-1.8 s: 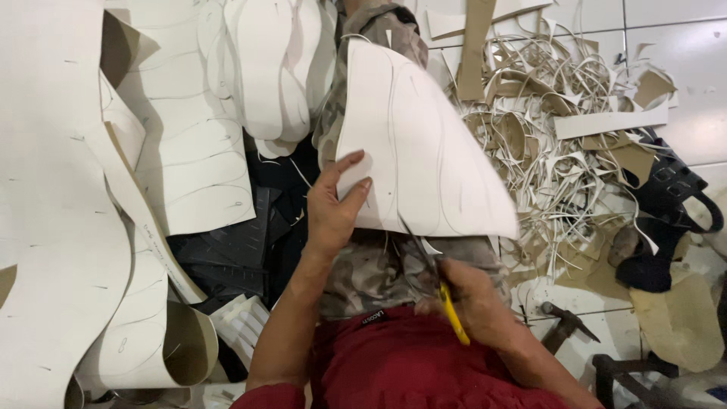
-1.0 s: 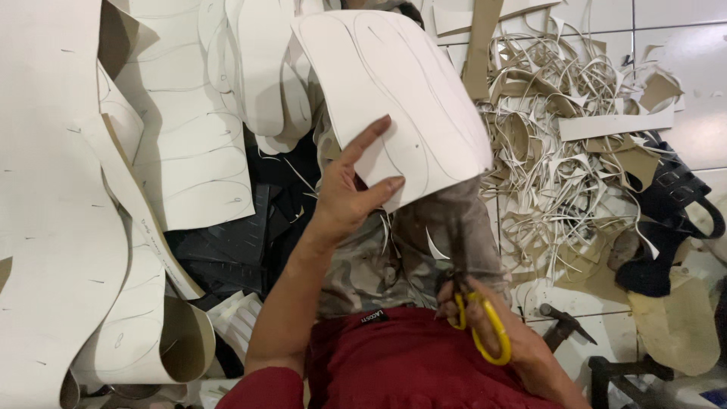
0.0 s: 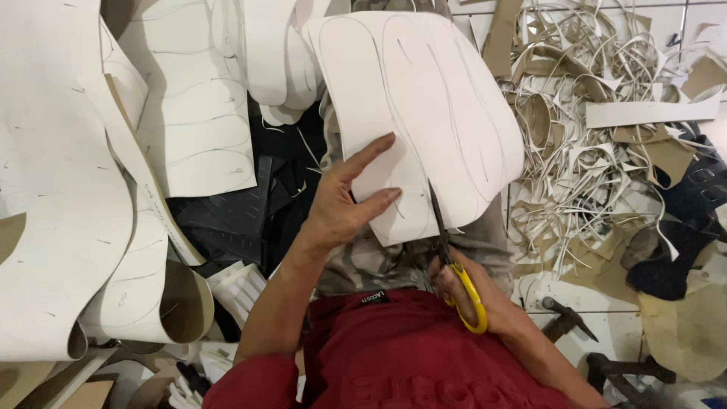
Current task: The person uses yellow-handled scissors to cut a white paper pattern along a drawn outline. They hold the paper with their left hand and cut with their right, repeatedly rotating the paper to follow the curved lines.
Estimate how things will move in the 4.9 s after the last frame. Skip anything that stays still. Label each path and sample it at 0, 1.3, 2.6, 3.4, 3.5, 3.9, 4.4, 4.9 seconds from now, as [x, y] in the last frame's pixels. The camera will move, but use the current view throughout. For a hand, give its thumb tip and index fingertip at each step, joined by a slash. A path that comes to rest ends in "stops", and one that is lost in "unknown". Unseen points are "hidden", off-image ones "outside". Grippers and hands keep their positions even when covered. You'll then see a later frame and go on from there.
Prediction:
yellow-handled scissors: [448, 253] [438, 236] [438, 233] [456, 263] [463, 272] [461, 269] [465, 279] [461, 309]
white sheet with drawn insole outlines: [423, 122] [426, 135] [423, 136] [425, 148] stops
left hand: [397, 192]/[390, 141] [388, 209]/[379, 153] [376, 184]/[359, 120] [362, 171]/[345, 112] [369, 181]/[350, 113] [374, 189]/[362, 129] [371, 192]/[360, 127] [370, 194]/[355, 130]
right hand: [442, 269]/[437, 282] [447, 240]/[440, 272] [429, 248]/[422, 240] [437, 258]/[421, 249] [427, 274]/[414, 249] [424, 280]/[408, 237] [440, 235]/[426, 217] [442, 224]/[430, 219]

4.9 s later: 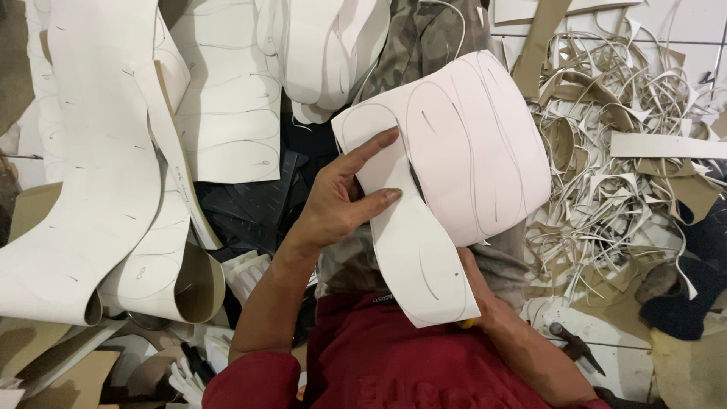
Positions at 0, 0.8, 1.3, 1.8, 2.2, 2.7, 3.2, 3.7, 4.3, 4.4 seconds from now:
yellow-handled scissors: [468, 323] [452, 272] [435, 216] [425, 221] [436, 224] [439, 226] [444, 218] [446, 215] [451, 214] [454, 216]
white sheet with drawn insole outlines: [454, 156] [465, 151] [476, 150] [502, 146] stops
white insole cutout: hidden hidden [405, 227] [381, 247] [402, 237] [405, 233] [396, 236] [384, 234] [374, 242] [368, 243]
left hand: [397, 194]/[389, 132] [396, 189]/[383, 129] [404, 202]/[403, 153] [382, 195]/[383, 164] [405, 205]/[404, 161] [409, 205]/[411, 161] [405, 209]/[410, 163] [401, 212]/[416, 172] [395, 212]/[421, 173] [394, 213]/[420, 173]
right hand: [457, 236]/[445, 230] [440, 246]/[414, 262] [435, 210]/[411, 235] [415, 220]/[398, 218] [417, 222]/[407, 207] [410, 227]/[409, 211] [437, 222]/[429, 226] [439, 234]/[428, 217] [444, 229]/[440, 231] [443, 231]/[441, 233]

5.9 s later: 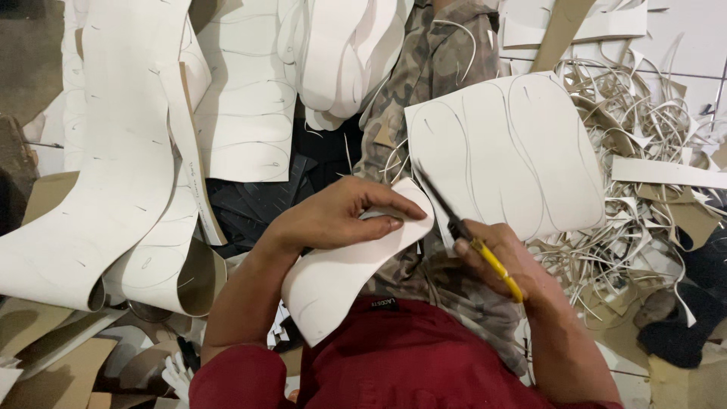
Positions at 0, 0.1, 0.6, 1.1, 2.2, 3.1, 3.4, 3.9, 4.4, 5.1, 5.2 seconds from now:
yellow-handled scissors: [463, 233] [485, 213] [470, 217] [457, 221] [464, 227] [458, 238] [459, 234] [461, 239] [461, 235] stops
white insole cutout: [353, 256] [370, 226] [388, 133] [375, 136] [371, 128] [340, 99] [362, 117] [361, 111] [385, 122] [395, 144] [399, 149]
left hand: [396, 223]/[424, 214] [390, 199]/[400, 159] [404, 182]/[352, 115] [447, 179]/[429, 142] [434, 189]/[419, 136] [413, 183]/[402, 125] [417, 187]/[411, 130] [415, 187]/[409, 129] [411, 183]/[406, 130] [418, 190]/[414, 136] [420, 189]/[416, 135]
right hand: [456, 244]/[466, 254] [471, 225]/[468, 237] [461, 223]/[452, 236] [452, 232]/[431, 212] [458, 236]/[451, 247] [448, 255]/[450, 245] [451, 247]/[452, 244] [454, 247]/[455, 257] [446, 246]/[440, 235] [445, 247]/[431, 221] [432, 249]/[425, 225]

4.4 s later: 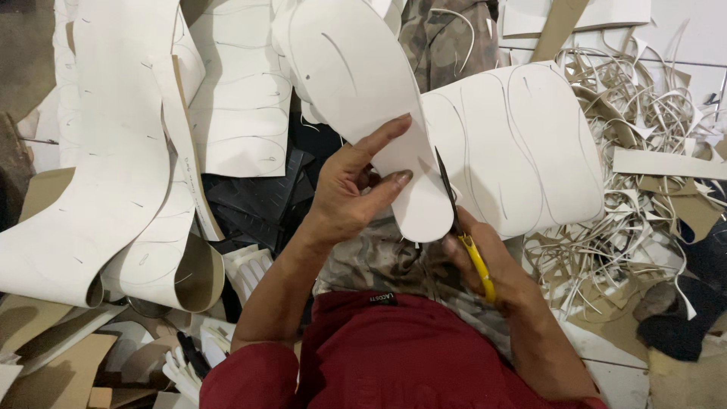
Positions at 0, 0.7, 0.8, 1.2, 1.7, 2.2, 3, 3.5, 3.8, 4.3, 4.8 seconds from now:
yellow-handled scissors: [460, 229] [460, 227] [463, 227] [469, 256] [462, 224] [462, 217] [468, 214] [462, 218] [466, 213] [472, 217] [481, 225]
white insole cutout: [381, 114] [391, 136] [395, 142] [394, 141] [410, 153] [406, 157] [420, 188] [410, 179] [411, 201] [401, 205] [388, 208]
left hand: [408, 176]/[402, 122] [415, 184]/[410, 127] [417, 182]/[412, 126] [417, 184]/[410, 129] [420, 179]/[410, 125] [415, 179]/[410, 129] [420, 189]/[424, 148] [412, 179]/[409, 134] [424, 193]/[428, 150] [417, 195]/[426, 150] [408, 198]/[423, 159]
right hand: [444, 240]/[438, 229] [443, 242]/[429, 215] [429, 244]/[423, 219] [439, 248]/[438, 238] [428, 249]/[428, 204] [444, 213]/[432, 226] [458, 221]/[444, 233] [456, 226]/[450, 238] [457, 223]/[441, 212] [468, 225]/[456, 235] [473, 234]/[478, 242]

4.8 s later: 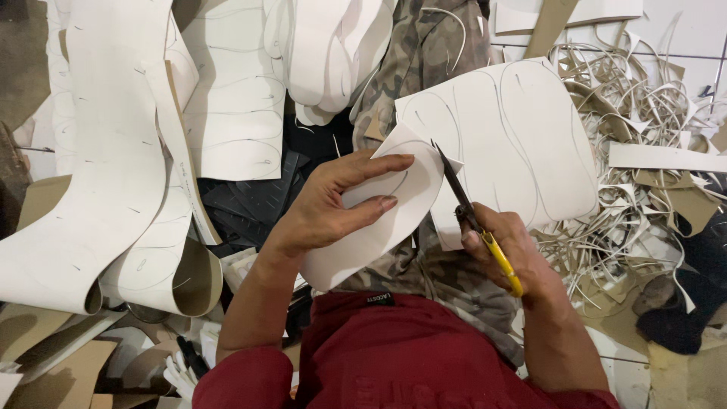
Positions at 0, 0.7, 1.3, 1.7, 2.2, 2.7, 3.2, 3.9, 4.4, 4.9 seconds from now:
yellow-handled scissors: [475, 224] [487, 203] [489, 185] [459, 211] [466, 207] [465, 208] [468, 209] [464, 217] [458, 215] [464, 211]
white insole cutout: [378, 210] [331, 76] [406, 123] [382, 105] [400, 119] [391, 117] [379, 108] [361, 91] [359, 81] [375, 85]
left hand: [398, 200]/[412, 160] [251, 126]/[229, 97] [437, 197]/[439, 166] [445, 156]/[425, 114] [464, 170]/[447, 131] [461, 167]/[444, 129] [447, 167]/[428, 129] [426, 175]/[417, 134] [421, 170]/[406, 113] [425, 182]/[416, 126]
right hand: [467, 233]/[472, 241] [474, 213]/[458, 223] [477, 189]/[459, 205] [438, 215]/[429, 189] [463, 219]/[432, 188] [459, 214]/[437, 208] [454, 220]/[446, 231] [457, 225]/[452, 235] [450, 230]/[443, 231] [463, 222]/[452, 230]

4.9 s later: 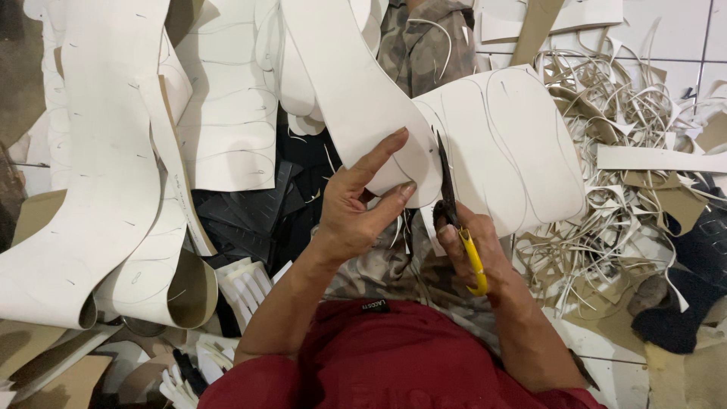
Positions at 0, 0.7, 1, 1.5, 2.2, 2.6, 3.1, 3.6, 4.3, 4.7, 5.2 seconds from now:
yellow-handled scissors: [453, 216] [481, 205] [480, 209] [485, 211] [452, 269] [468, 274] [472, 257] [467, 250] [470, 263] [464, 285] [471, 303]
white sheet with drawn insole outlines: [493, 152] [493, 152] [493, 152] [493, 152] [454, 119] [461, 101] [471, 128] [463, 131] [453, 136] [446, 143] [452, 143]
white insole cutout: [360, 97] [370, 103] [336, 68] [338, 56] stops
left hand: [411, 189]/[400, 135] [378, 184]/[367, 136] [339, 130]/[309, 74] [418, 228]/[421, 218] [416, 141]/[394, 101] [435, 151]/[430, 100] [448, 173]/[439, 116] [442, 186]/[439, 133] [443, 203]/[440, 151] [415, 166]/[408, 120] [419, 174]/[411, 130]
right hand: [452, 227]/[442, 235] [475, 215]/[458, 233] [475, 215]/[460, 235] [484, 214]/[458, 228] [454, 283]/[430, 291] [467, 290]/[447, 285] [468, 269]/[461, 273] [459, 261]/[449, 268] [452, 251]/[447, 269] [438, 278]/[438, 288] [442, 278]/[439, 268]

